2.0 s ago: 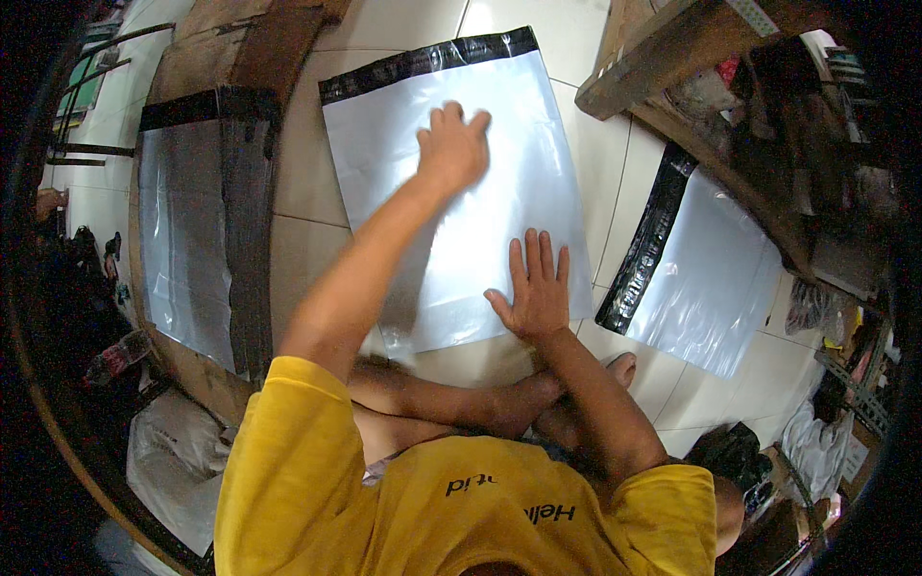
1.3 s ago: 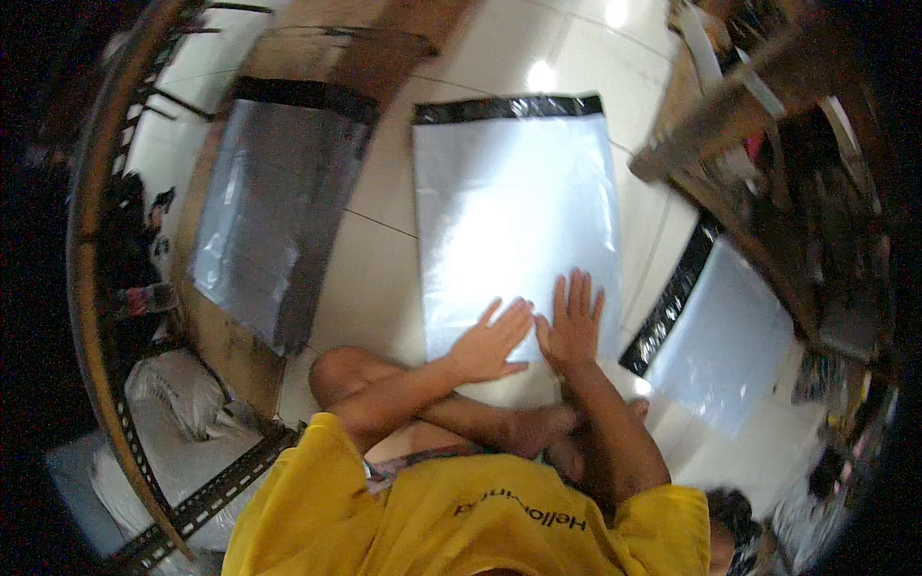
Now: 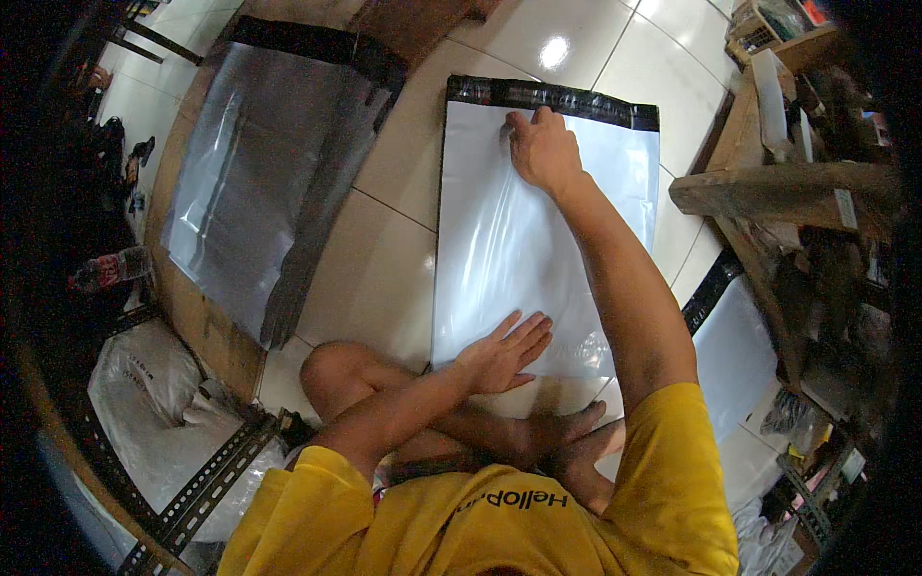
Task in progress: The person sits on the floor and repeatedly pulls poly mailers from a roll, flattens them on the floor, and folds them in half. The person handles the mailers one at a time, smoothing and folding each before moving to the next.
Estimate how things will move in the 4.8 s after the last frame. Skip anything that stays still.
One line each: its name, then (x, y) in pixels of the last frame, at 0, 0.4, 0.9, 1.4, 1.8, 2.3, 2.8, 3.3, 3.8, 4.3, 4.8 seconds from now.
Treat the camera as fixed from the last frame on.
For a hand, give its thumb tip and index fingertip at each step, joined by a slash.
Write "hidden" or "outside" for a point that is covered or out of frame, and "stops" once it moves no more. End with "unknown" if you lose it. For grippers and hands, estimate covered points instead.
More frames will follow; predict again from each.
stack of white poly mailers with black strip: (545, 230) (545, 230) (545, 230) (545, 230) (545, 230) (543, 235) (542, 234) (565, 132) (576, 93) (620, 133) (620, 133)
stack of white poly mailers with black strip: (732, 343) (732, 343) (732, 343) (732, 343) (732, 343) (732, 343) (732, 343) (732, 343) (732, 343) (732, 343) (707, 357)
left hand: (531, 378)/(544, 336) (540, 372)/(553, 334) (535, 380)/(549, 339) (534, 384)/(549, 341) (537, 383)/(548, 332) (458, 249)/(421, 227) (441, 223)/(422, 212) (485, 81)/(474, 72) (494, 35)/(487, 30) (567, 148)/(564, 124) (630, 392)/(646, 379)
right hand: (520, 141)/(515, 123) (480, 291)/(472, 270) (482, 211)/(479, 196) (457, 220)/(447, 194) (501, 159)/(502, 140) (627, 239)/(648, 238) (630, 244)/(633, 236) (653, 153)/(659, 153) (657, 128)/(666, 131) (654, 296)/(667, 282) (658, 411)/(668, 395)

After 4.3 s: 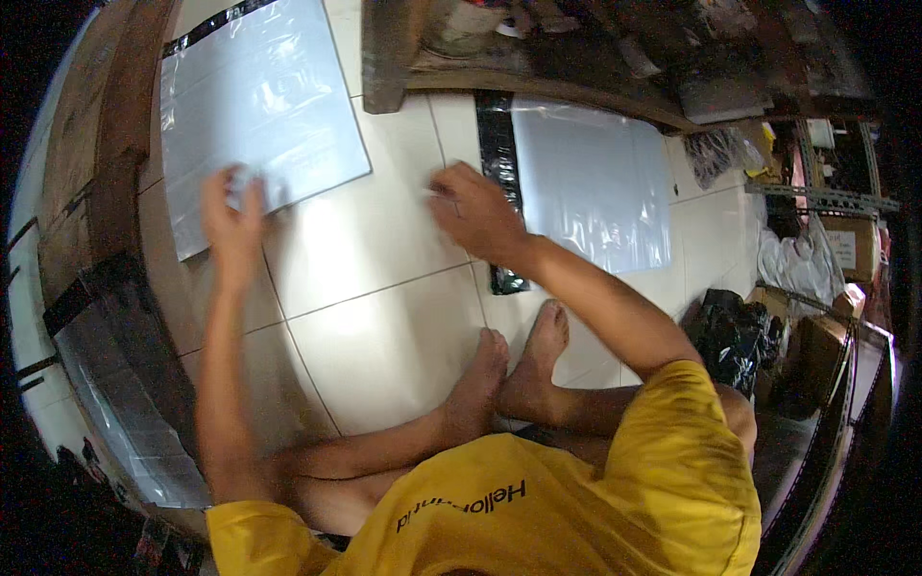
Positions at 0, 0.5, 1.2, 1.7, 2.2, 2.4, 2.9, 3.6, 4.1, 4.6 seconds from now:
stack of white poly mailers with black strip: (579, 187) (569, 185) (578, 181) (577, 181) (542, 199) (541, 203) (525, 198) (525, 215) (529, 214) (531, 236)
left hand: (250, 184)/(235, 168) (528, 284)/(530, 260) (522, 263)/(520, 242) (506, 235)/(500, 226) (431, 255)/(428, 237) (441, 271)/(436, 258) (417, 283)/(425, 266) (399, 271)/(384, 256) (462, 303)/(467, 271) (499, 303)/(506, 269)
right hand: (429, 206)/(429, 182) (579, 268)/(571, 249) (560, 259)/(559, 243) (551, 236)/(553, 228) (551, 261)/(549, 259) (572, 268)/(564, 259) (603, 267)/(594, 256) (619, 265)/(621, 241) (594, 275)/(588, 252) (608, 262)/(617, 236)

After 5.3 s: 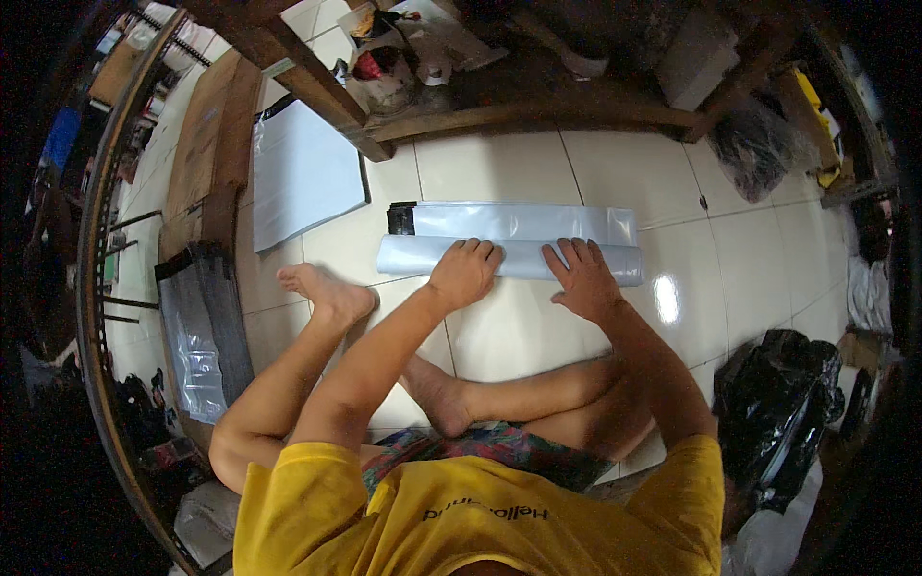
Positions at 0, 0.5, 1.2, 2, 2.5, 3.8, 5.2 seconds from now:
stack of white poly mailers with black strip: (511, 245) (495, 285) (451, 197) (523, 186) (552, 201) (555, 245) (534, 239)
left hand: (487, 279)/(496, 251) (461, 250)/(477, 254) (479, 304)/(397, 229) (474, 305)/(458, 252) (488, 309)/(443, 256) (490, 308)/(441, 261) (505, 318)/(442, 271)
right hand: (555, 290)/(552, 249) (512, 269)/(502, 296) (454, 320)/(466, 237) (439, 270)/(473, 213) (194, 426)/outside (194, 245)/(241, 122) (181, 221)/(259, 110)

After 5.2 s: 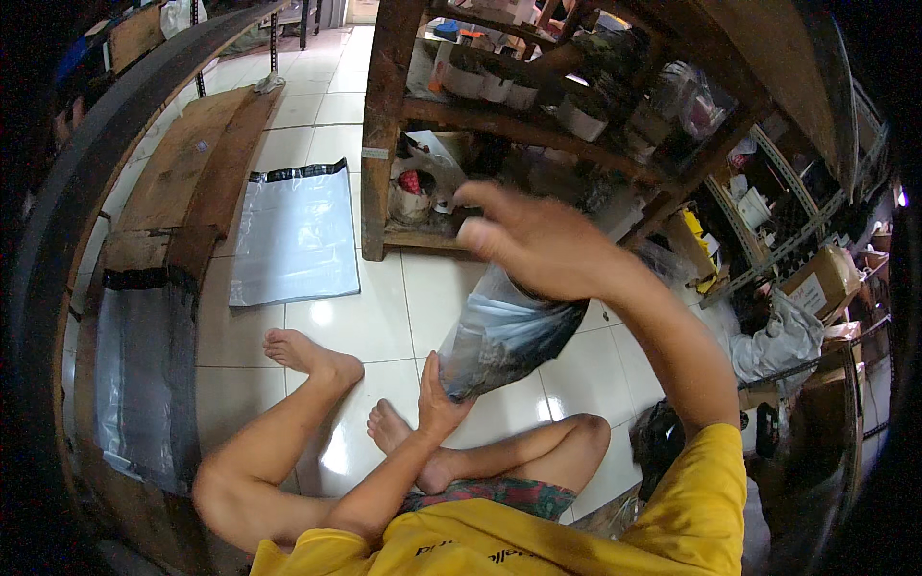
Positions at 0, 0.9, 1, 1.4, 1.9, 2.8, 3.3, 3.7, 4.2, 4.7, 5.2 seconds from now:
stack of white poly mailers with black strip: (504, 334) (514, 335) (512, 338) (511, 314) (516, 323) (520, 335) (519, 333) (511, 316) (522, 328) (517, 320) (525, 319)
right hand: (460, 233)/(470, 198) (468, 235)/(473, 190) (474, 223)/(477, 181) (544, 256)/(527, 212) (535, 261)/(535, 244) (573, 311)/(535, 285) (540, 301)/(510, 293) (528, 267)/(495, 237) (561, 286)/(516, 261) (533, 269)/(514, 238) (551, 256)/(536, 220)

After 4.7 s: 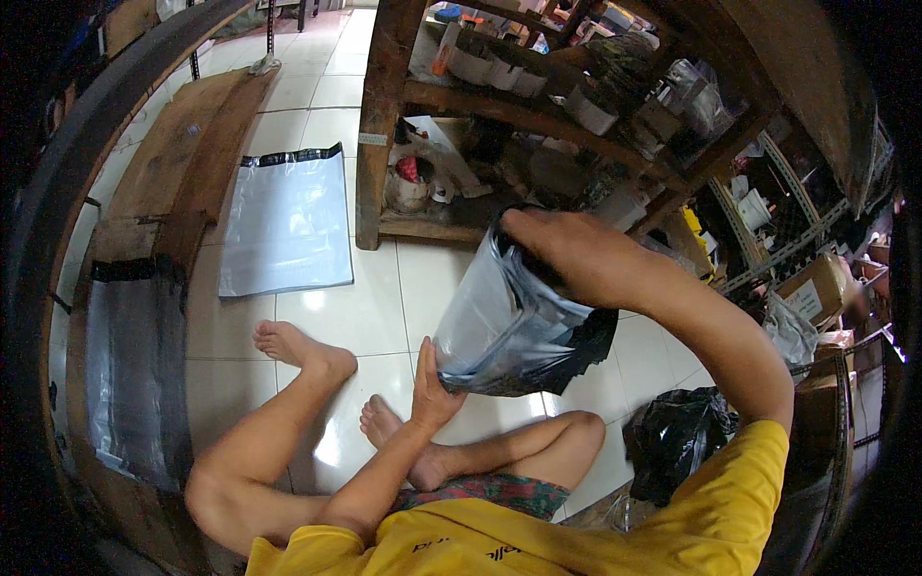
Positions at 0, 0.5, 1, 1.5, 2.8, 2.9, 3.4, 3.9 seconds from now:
stack of white poly mailers with black strip: (516, 317) (524, 317) (525, 314) (522, 328) (524, 324) (524, 324) (524, 335) (516, 321)
right hand: (537, 268)/(518, 234) (558, 257)/(543, 217) (571, 267)/(559, 251) (564, 296)/(527, 273) (554, 258)/(548, 238) (560, 269)/(551, 246) (567, 302)/(524, 269) (535, 265)/(504, 228)

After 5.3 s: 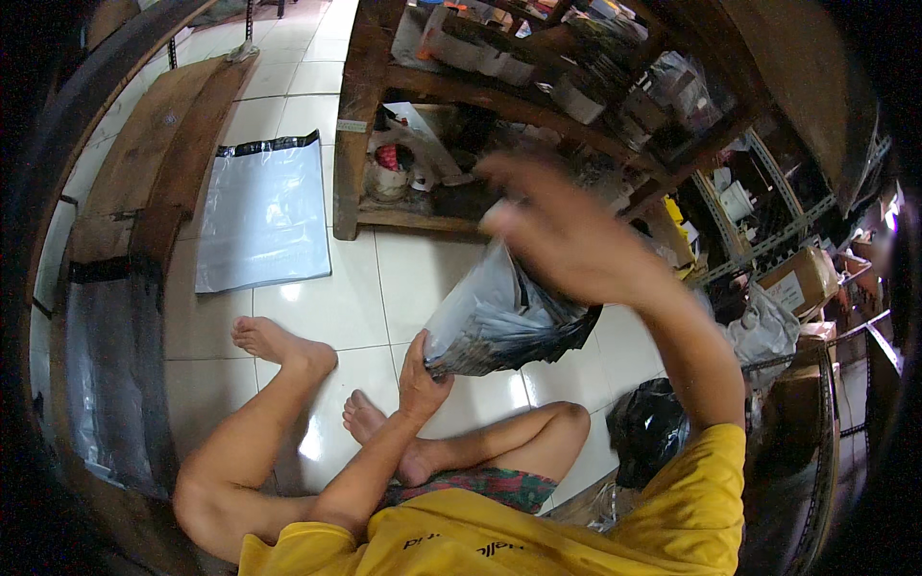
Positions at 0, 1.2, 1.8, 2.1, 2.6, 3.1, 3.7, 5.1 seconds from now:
stack of white poly mailers with black strip: (507, 317) (503, 286) (428, 279) (404, 319) (417, 332) (435, 338) (452, 338) (440, 332)
left hand: (449, 372)/(419, 330) (454, 362)/(419, 319) (440, 349)/(406, 320) (413, 357)/(371, 342) (437, 352)/(421, 353) (422, 399)/(441, 376) (450, 420)/(456, 406) (431, 372)/(408, 372)
right hand: (504, 200)/(497, 154) (504, 208)/(499, 164) (471, 325)/(474, 300) (432, 371)/(443, 325) (443, 390)/(447, 346) (499, 338)/(493, 323) (514, 301)/(506, 292) (478, 273)/(469, 263)

